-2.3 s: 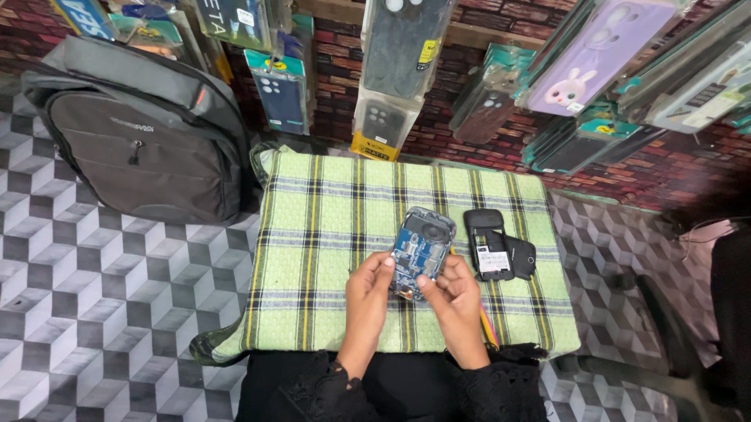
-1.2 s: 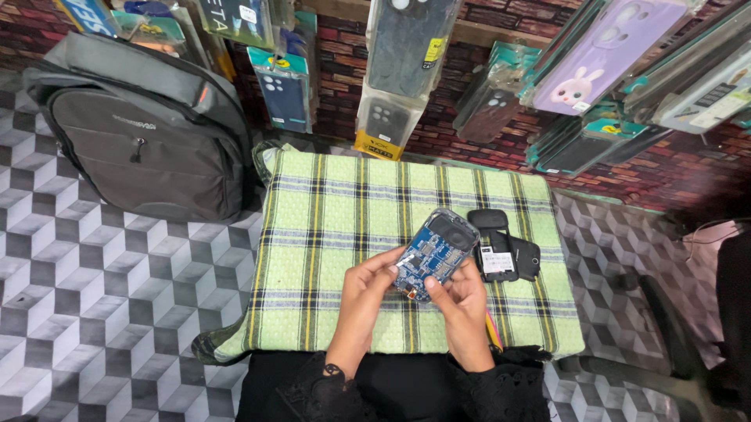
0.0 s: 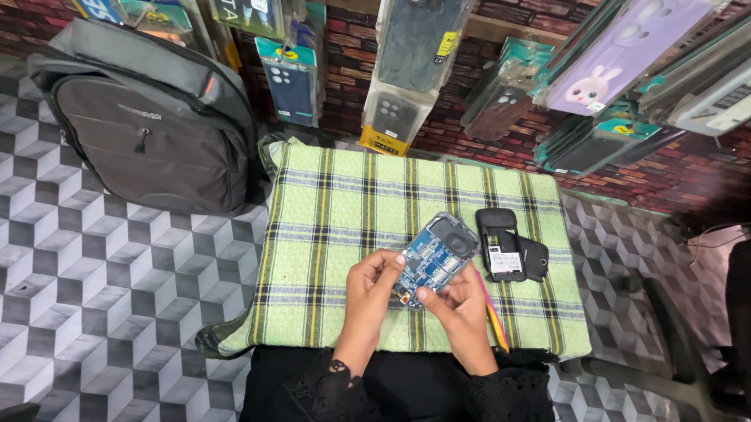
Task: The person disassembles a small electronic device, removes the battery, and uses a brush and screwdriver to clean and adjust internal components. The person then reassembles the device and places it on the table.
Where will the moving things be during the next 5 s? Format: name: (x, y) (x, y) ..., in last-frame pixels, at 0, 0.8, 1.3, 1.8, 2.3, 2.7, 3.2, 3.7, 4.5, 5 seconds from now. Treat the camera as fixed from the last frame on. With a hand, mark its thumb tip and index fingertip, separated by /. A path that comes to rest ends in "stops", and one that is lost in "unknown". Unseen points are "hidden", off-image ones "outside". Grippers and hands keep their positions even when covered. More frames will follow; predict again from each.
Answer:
opened phone with blue circuit board: (433, 260) (402, 269) (400, 277) (394, 274) (392, 271) (393, 270) (401, 267) (403, 273) stops
yellow and pink toothbrush: (483, 293) (483, 293) (474, 275) (478, 279) (456, 289) (445, 295) (448, 295) (452, 286) stops
left hand: (401, 257)/(409, 265) (352, 238)/(391, 236) (394, 266)/(393, 244) (389, 268)/(385, 241) (387, 263)/(387, 238) (388, 262)/(387, 237) (389, 260)/(393, 241) (388, 272)/(389, 247) stops
right hand: (419, 290)/(438, 250) (412, 291)/(415, 266) (477, 258)/(480, 254) (455, 271)/(468, 253) (433, 279)/(441, 270) (423, 288)/(426, 277) (432, 283)/(434, 275) (437, 279)/(430, 274) (444, 278)/(435, 272) (441, 283)/(437, 274)

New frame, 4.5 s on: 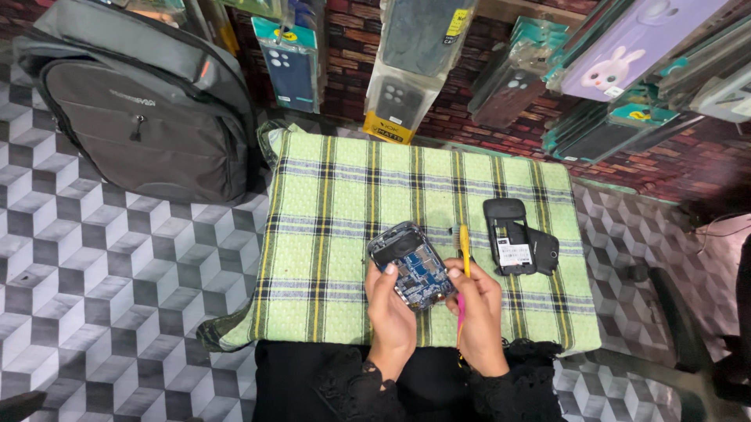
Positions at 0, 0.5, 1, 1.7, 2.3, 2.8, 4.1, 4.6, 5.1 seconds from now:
opened phone with blue circuit board: (412, 266) (411, 267) (417, 273) (393, 258) (416, 273) (419, 276) (416, 281) (407, 274) (405, 274)
yellow and pink toothbrush: (464, 290) (467, 288) (469, 293) (502, 282) (600, 271) (538, 258) (487, 269) (467, 303) (470, 332)
left hand: (389, 266)/(397, 242) (391, 265)/(400, 242) (401, 268)/(410, 241) (366, 243)/(364, 217) (420, 274)/(412, 232) (424, 277)/(415, 235) (406, 252)/(416, 248) (392, 244)/(400, 238) (392, 245)/(401, 238)
right hand: (454, 271)/(444, 266) (451, 277)/(446, 268) (455, 274)/(450, 266) (516, 267)/(527, 235) (556, 259)/(582, 257) (492, 262)/(539, 244) (489, 276)/(485, 259) (472, 320)/(464, 304) (484, 333)/(476, 317)

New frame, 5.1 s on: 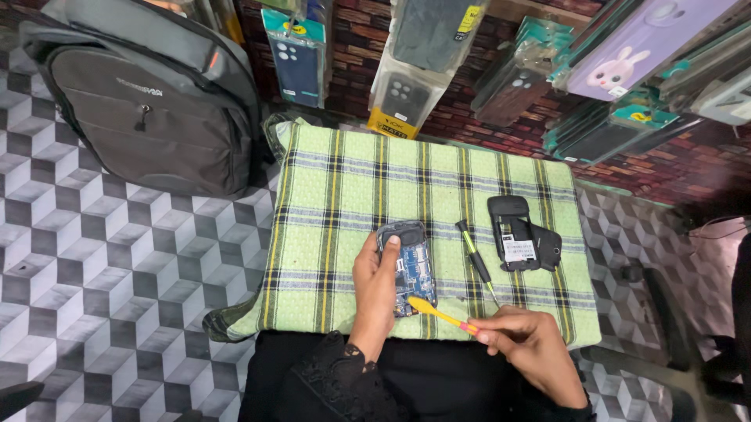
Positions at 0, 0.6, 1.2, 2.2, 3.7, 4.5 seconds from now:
opened phone with blue circuit board: (406, 268) (413, 274) (422, 285) (428, 297) (426, 292) (425, 291)
yellow and pink toothbrush: (468, 327) (516, 243) (487, 241) stops
black and green screwdriver: (476, 258) (476, 258) (475, 255) (420, 203) (491, 255) (497, 255)
left hand: (395, 239)/(403, 233) (403, 242)/(412, 240) (420, 252)/(425, 251) (424, 261)/(419, 243) (430, 259)/(433, 260) (427, 267)/(416, 236)
right hand: (482, 328)/(474, 312) (519, 259)/(523, 244) (465, 263)/(482, 235) (422, 210)/(450, 193) (480, 259)/(545, 250) (484, 258)/(548, 256)

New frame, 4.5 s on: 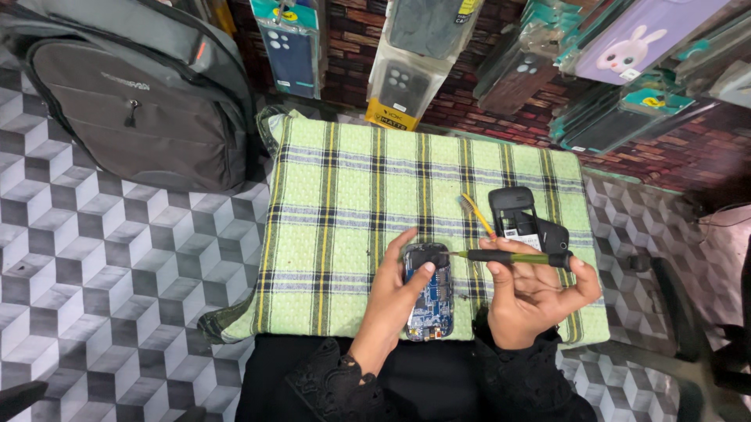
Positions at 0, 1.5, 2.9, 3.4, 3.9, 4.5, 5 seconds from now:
black and green screwdriver: (505, 257) (475, 263) (471, 260) stops
left hand: (430, 267)/(418, 234) (429, 266)/(433, 257) stops
right hand: (491, 258)/(559, 257) (461, 264)/(509, 266) (452, 263)/(513, 262) (464, 265)/(512, 258) (460, 261)/(521, 252) (454, 263)/(519, 253) (454, 257)/(505, 256)

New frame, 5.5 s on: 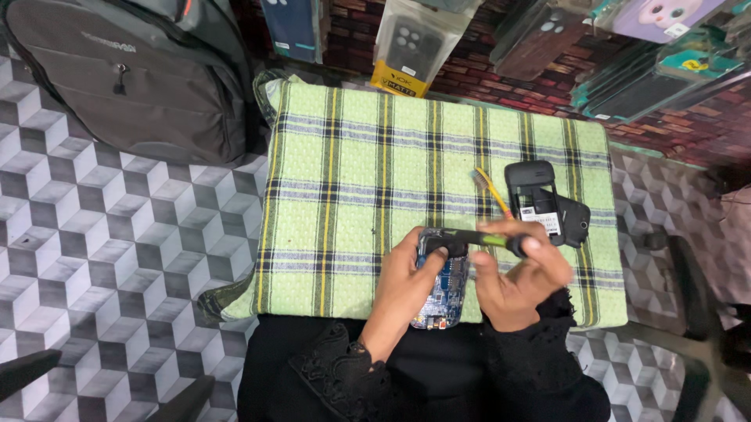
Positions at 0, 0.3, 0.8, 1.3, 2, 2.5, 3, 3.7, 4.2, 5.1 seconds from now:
black and green screwdriver: (483, 239) (489, 236) (510, 234) (455, 220) (448, 197) (467, 198) (506, 202) (497, 206) (503, 208) (502, 211)
left hand: (443, 251)/(444, 240) (443, 250)/(445, 241) (443, 248)/(445, 238) (440, 253)/(432, 229) (443, 260)/(435, 239) (449, 256)/(427, 209) (433, 238)/(433, 213) (429, 234)/(433, 231) (429, 231)/(434, 235) (435, 235)/(436, 236)
right hand: (473, 239)/(524, 239) (476, 239)/(539, 228) (483, 231)/(568, 234) (435, 220)/(491, 223) (435, 208)/(477, 196) (463, 204)/(519, 196) (511, 205)/(566, 178) (499, 206)/(554, 178) (502, 208)/(561, 181) (496, 215)/(559, 187)

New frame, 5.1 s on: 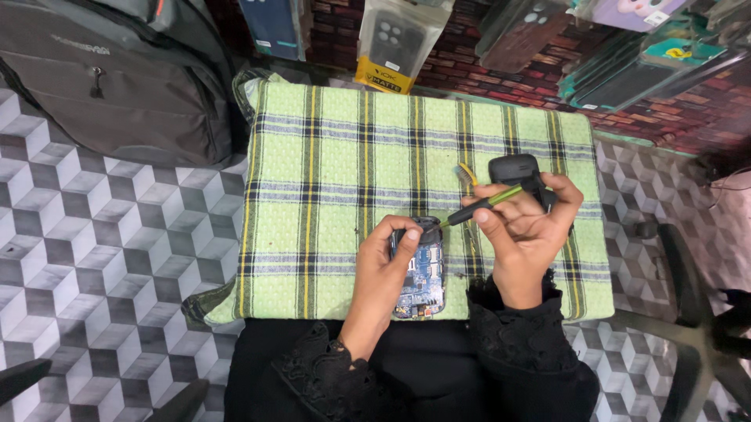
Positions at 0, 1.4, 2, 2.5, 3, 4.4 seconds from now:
black and green screwdriver: (485, 204) (495, 208) (492, 210) (505, 208) (498, 220) (482, 228)
left hand: (418, 231)/(421, 231) (425, 235)/(428, 235) (422, 233)/(428, 232) (421, 240)/(411, 208) (422, 240)/(420, 223) (423, 242)/(420, 224)
right hand: (479, 208)/(541, 178) (490, 210)/(562, 185) (484, 216)/(554, 190) (494, 210)/(565, 201) (484, 221)/(548, 219) (474, 238)/(523, 229)

